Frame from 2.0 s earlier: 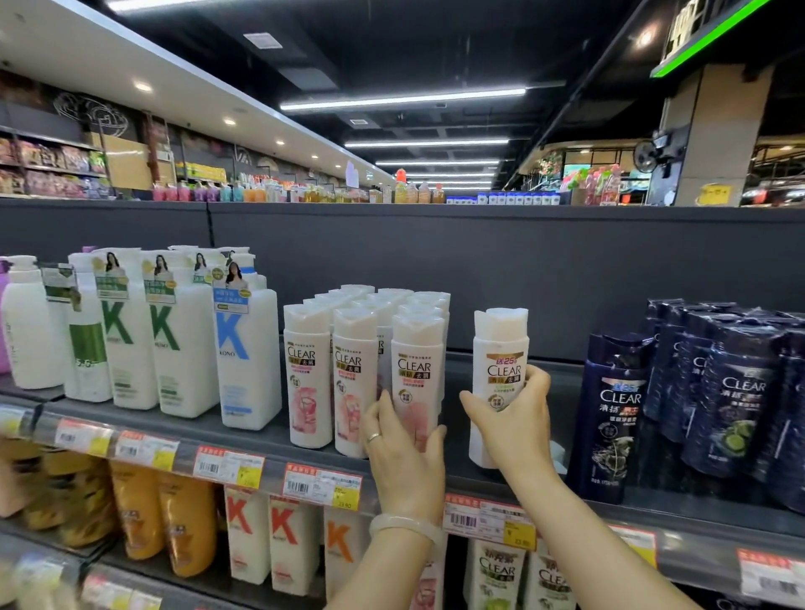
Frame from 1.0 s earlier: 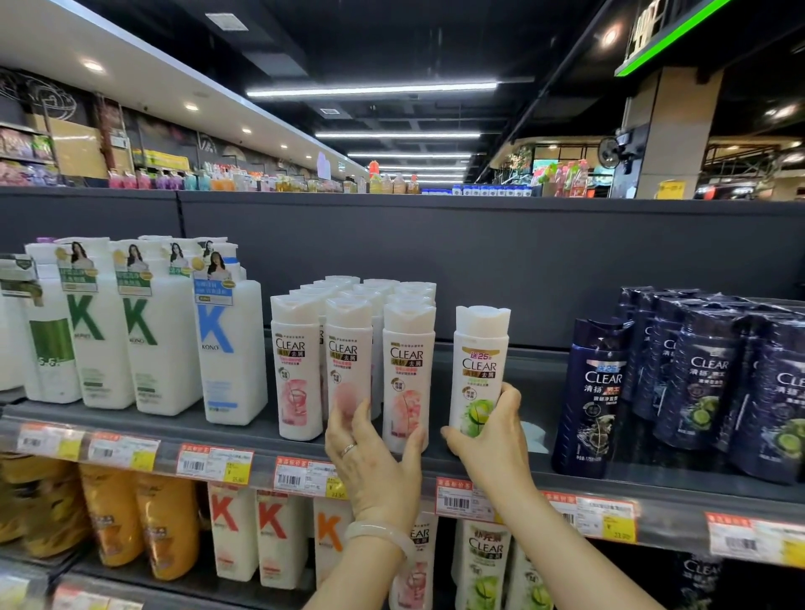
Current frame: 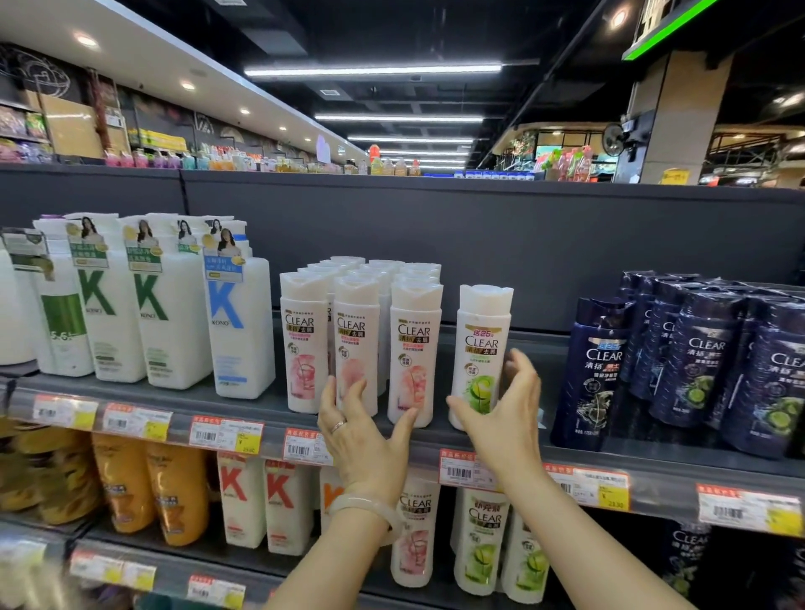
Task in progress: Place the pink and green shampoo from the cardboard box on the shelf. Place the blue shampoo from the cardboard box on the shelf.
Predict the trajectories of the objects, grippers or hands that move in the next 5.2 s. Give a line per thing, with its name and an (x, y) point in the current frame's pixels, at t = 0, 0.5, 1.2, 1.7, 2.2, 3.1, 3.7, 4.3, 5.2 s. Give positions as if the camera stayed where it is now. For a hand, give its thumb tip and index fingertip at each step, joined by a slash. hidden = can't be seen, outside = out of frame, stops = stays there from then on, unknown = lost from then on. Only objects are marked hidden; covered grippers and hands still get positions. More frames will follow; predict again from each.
blue Clear shampoo bottle with lime label: hidden hidden outside outside outside outside outside (729, 545) (700, 378)
left hand: (411, 408)/(360, 378) (344, 482)/(310, 440) outside outside outside outside outside outside/(739, 560) (731, 411)/(699, 376)
right hand: (450, 399)/(508, 346) (349, 491)/(367, 442) outside outside outside outside outside outside (804, 382)/outside

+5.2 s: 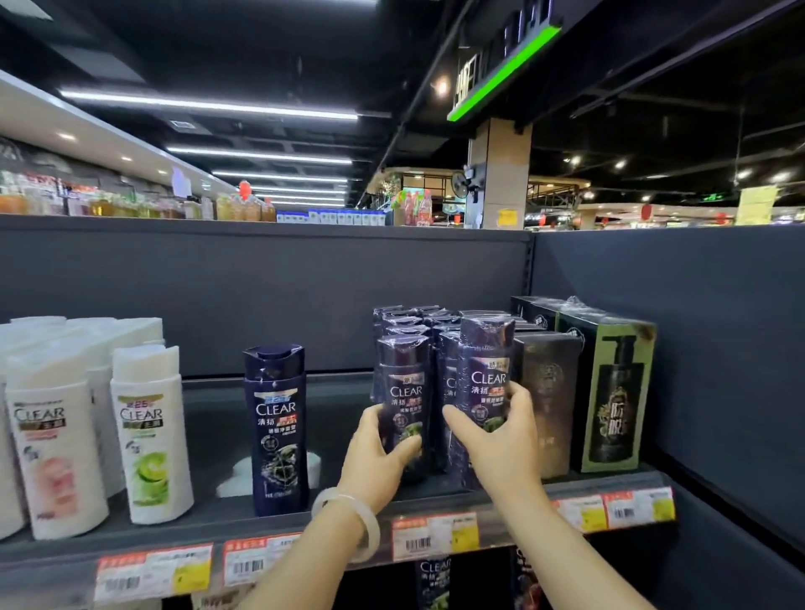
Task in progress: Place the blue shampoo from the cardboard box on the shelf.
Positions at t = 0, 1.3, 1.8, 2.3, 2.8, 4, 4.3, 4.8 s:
blue Clear shampoo bottle with lime label: (482, 396) (452, 417) stops
left hand: (422, 437)/(402, 406) (413, 447)/(396, 416) (410, 448)/(396, 420) (409, 447)/(396, 420) (406, 454)/(392, 418) (382, 459)/(371, 426) (388, 467)/(387, 450) (315, 474)/(277, 443)
right hand: (446, 405)/(488, 376) (415, 460)/(471, 428) (416, 458)/(464, 436) (411, 459)/(460, 435) (408, 475)/(462, 430) (484, 447)/(480, 420) (439, 473)/(478, 426) (323, 484)/(332, 435)

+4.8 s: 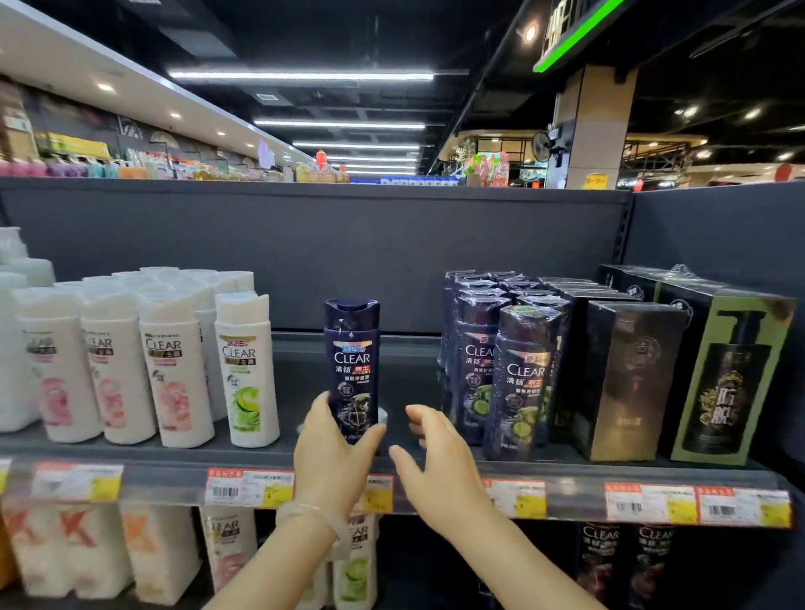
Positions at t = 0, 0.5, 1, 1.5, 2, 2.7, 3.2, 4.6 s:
blue Clear shampoo bottle with lime label: (475, 369) (475, 369) (475, 369) (475, 369) (475, 369) (473, 373) (474, 377) (477, 387)
blue Clear shampoo bottle with lime label: (521, 384) (521, 384) (519, 382) (542, 381) (545, 385) (538, 382) (537, 383) (548, 384)
left hand: (386, 423)/(352, 391) (415, 434)/(372, 381) (453, 415)/(443, 382) (398, 416)/(351, 374) (461, 427)/(438, 380) (494, 417)/(457, 390) (499, 430)/(461, 393) (493, 458)/(448, 393)
right hand: (393, 433)/(402, 389) (489, 429)/(527, 405) (485, 416)/(535, 392) (506, 417)/(553, 399) (509, 427)/(571, 384) (507, 426)/(557, 390) (506, 427)/(556, 392) (530, 443)/(581, 394)

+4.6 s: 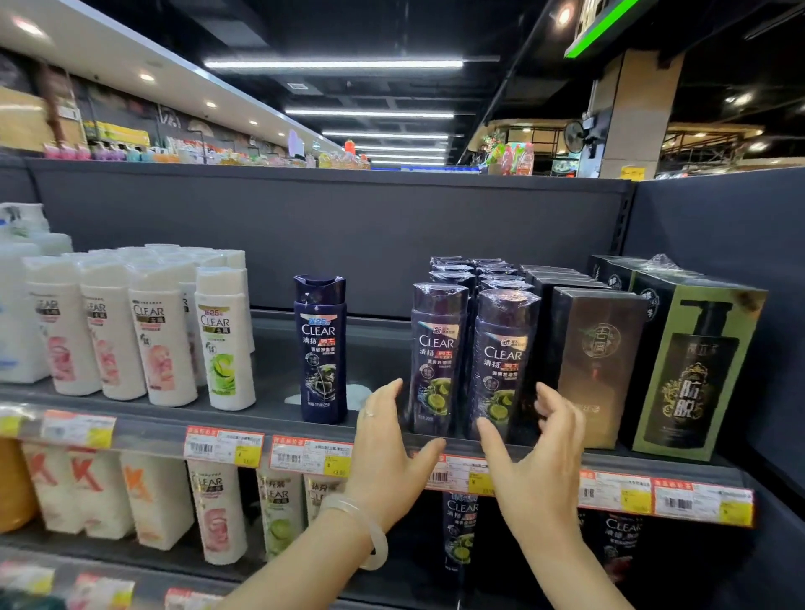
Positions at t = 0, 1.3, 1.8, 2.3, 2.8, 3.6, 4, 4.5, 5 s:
white and pink Clear shampoo bottle: (162, 335) (162, 335) (162, 335) (169, 334) (184, 337) (174, 338) (174, 338) (174, 339) (187, 337)
white and green Clear shampoo bottle: (226, 340) (248, 339) (241, 340) stops
left hand: (443, 434)/(407, 371) (262, 378)/(233, 362) (169, 394)/(139, 360) (91, 360)/(33, 323) (94, 370)/(72, 345) (86, 368)/(59, 346) (85, 372)/(63, 346) (79, 382)/(47, 339) (75, 376)/(32, 338)
right hand: (478, 421)/(533, 377) (293, 390)/(349, 368) (163, 392)/(180, 353) (133, 378)/(203, 334) (146, 383)/(203, 348) (92, 356)/(149, 333) (89, 363)/(147, 336) (125, 383)/(188, 342) (140, 376)/(187, 353)

